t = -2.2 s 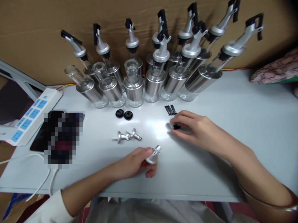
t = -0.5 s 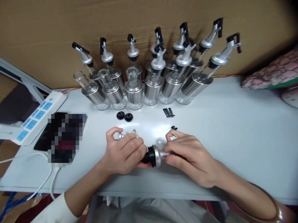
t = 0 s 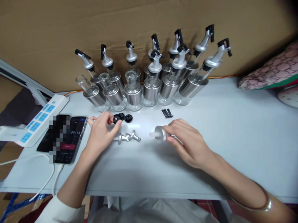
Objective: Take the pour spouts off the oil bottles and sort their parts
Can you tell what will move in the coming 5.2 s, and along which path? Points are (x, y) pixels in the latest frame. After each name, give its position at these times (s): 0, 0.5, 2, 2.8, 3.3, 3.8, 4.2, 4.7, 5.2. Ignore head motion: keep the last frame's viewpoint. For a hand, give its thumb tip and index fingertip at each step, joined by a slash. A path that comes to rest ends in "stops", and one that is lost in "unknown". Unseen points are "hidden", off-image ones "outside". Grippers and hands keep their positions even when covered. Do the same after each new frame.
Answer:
silver pour spout body: (160, 133) (154, 135) (138, 150) hidden hidden hidden hidden hidden hidden
glass oil bottle with steel sleeve: (151, 89) (151, 89) (151, 89) (151, 89) (151, 89) (151, 89) (151, 99) (158, 151) (151, 153)
silver pour spout body: (156, 64) (156, 64) (156, 64) (156, 64) (156, 64) (156, 64) (160, 73) (161, 115) (165, 119)
black spout lever: (157, 53) (157, 53) (157, 53) (157, 53) (157, 53) (157, 53) (163, 62) (160, 94) hidden
small black spout cap: hidden hidden hidden hidden hidden hidden hidden (158, 100) (173, 107)
left hand: (115, 119)/(111, 123) (121, 124)/(117, 125) (139, 152)/(140, 134) (147, 153)/(150, 155) (146, 154)/(148, 156) (149, 158)/(154, 159) (152, 170)/(158, 161) (168, 171)/(161, 137) (157, 165)/(148, 136)
right hand: (167, 137)/(160, 136) (161, 138)/(154, 136) (150, 161)/(141, 147) (144, 103)/(138, 102) (128, 114)/(120, 105) (151, 77)/(162, 55) (153, 77)/(153, 70) (149, 120)/(150, 116) (152, 122)/(148, 120)

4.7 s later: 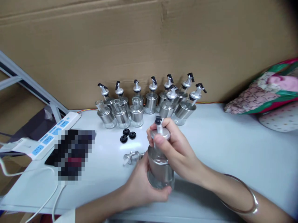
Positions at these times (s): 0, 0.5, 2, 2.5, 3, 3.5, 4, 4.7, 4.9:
glass oil bottle with steel sleeve: (160, 165) (154, 166) (160, 182) (155, 177) (157, 177) (158, 175) (160, 183) (162, 126) (162, 110)
silver pour spout body: (160, 132) (163, 135) (169, 128) (167, 129) (169, 129) (173, 127) (199, 137) (196, 113) (196, 108)
black round stopper: hidden hidden (163, 141) (165, 137) (167, 136) (170, 133) hidden hidden hidden
black spout lever: (159, 119) hidden (152, 126) stops
small black spout cap: (158, 122) (167, 127) (178, 120) (174, 118) (177, 118) (192, 129) (215, 147) (206, 117) (204, 111)
left hand: (170, 186)/(162, 153) (160, 181)/(151, 151) outside/(173, 206) outside/(166, 207) outside/(169, 207) outside/(168, 202) outside/(168, 205) (166, 211)/(167, 160) outside/(180, 188)
right hand: (153, 135)/(153, 133) (155, 136)/(152, 135) (165, 132)/(158, 141) (156, 117)/(159, 135) (168, 110)/(162, 131) (183, 109)/(165, 128) (193, 134)/(173, 134) unknown

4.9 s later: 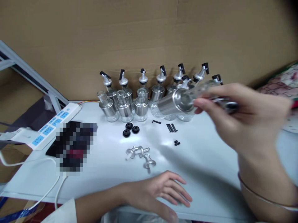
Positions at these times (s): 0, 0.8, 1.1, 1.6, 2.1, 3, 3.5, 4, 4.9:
silver pour spout body: (142, 151) (142, 151) (142, 151) (142, 151) (142, 151) (141, 136) hidden hidden (138, 142)
glass oil bottle with steel sleeve: (174, 104) (157, 105) stops
silver pour spout body: (221, 102) hidden hidden (183, 123) (191, 126) (180, 132) (179, 133) (178, 133) (188, 131)
black spout lever: (157, 121) (157, 121) (157, 121) (171, 121) (183, 129) (175, 126) (174, 127) (175, 127) (177, 129)
small black spout cap: (231, 106) hidden hidden hidden (198, 129) (183, 134) (180, 136) (179, 135) (189, 134)
left hand: outside/(187, 186) outside/(187, 189) outside/(188, 192) (168, 187)/(166, 157) (168, 184)/(168, 160) (155, 160)/(158, 149) (143, 154)/(148, 153) (145, 152)/(148, 151) (168, 191)/(177, 194)
right hand: (195, 105)/(197, 102) (166, 103)/(163, 89) (164, 119)/(163, 120) (180, 126)/(178, 126) (184, 127)/(183, 124) (173, 133)/(171, 129) (175, 131)/(170, 133) (172, 131)/(169, 133) (178, 132)/(176, 128)

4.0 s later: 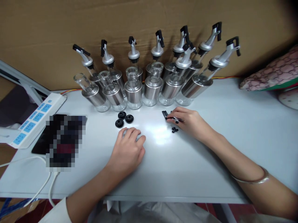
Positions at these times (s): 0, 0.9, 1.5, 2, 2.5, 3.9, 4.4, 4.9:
silver pour spout body: (176, 119) (188, 117) (167, 152) (166, 152) (160, 147) (162, 153) (162, 153) (163, 155)
black round stopper: hidden hidden hidden (166, 163) (158, 157) hidden hidden hidden
small black spout cap: (177, 121) (188, 120) (175, 146) (171, 144) (166, 141) (170, 146) (182, 130) (187, 117)
left hand: (140, 142)/(144, 141) (165, 182)/(174, 184) (170, 162)/(166, 148) (169, 160)/(164, 147) (155, 145)/(160, 156) (167, 160)/(165, 156) (168, 162)/(166, 154) (170, 164)/(167, 157)
right hand: (170, 118)/(166, 120) (176, 118)/(174, 114) (163, 155)/(145, 142) (159, 149)/(158, 147) (167, 137)/(160, 136) (171, 147)/(175, 156) (181, 129)/(181, 140) (184, 119)/(181, 119)

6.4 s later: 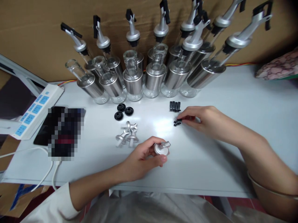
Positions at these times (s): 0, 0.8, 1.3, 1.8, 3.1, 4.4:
silver pour spout body: (162, 149) (162, 148) (162, 148) (160, 141) (238, 106) (176, 122)
black round stopper: hidden hidden hidden (151, 144) (133, 129) (130, 111)
left hand: (170, 158)/(166, 150) (170, 158)/(166, 149) (169, 157)/(166, 148) (163, 144)/(162, 140) (127, 127)/(117, 128) (129, 104)/(136, 101)
right hand: (184, 119)/(177, 122) (176, 125)/(171, 126) (179, 124)/(176, 125) (171, 140)/(167, 128) (236, 118)/(213, 121) (186, 126)/(179, 123)

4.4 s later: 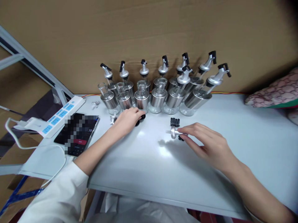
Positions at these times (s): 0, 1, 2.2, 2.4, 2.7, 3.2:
left hand: (137, 116)/(143, 114) (96, 105)/(98, 104) (131, 151)/(130, 139) (133, 149)/(130, 137) (123, 128)/(116, 112) (123, 121)/(124, 115)
right hand: (182, 136)/(176, 133) (151, 150)/(141, 147) (130, 154)/(124, 138) (129, 153)/(122, 140) (131, 135)/(140, 112) (131, 131)/(136, 112)

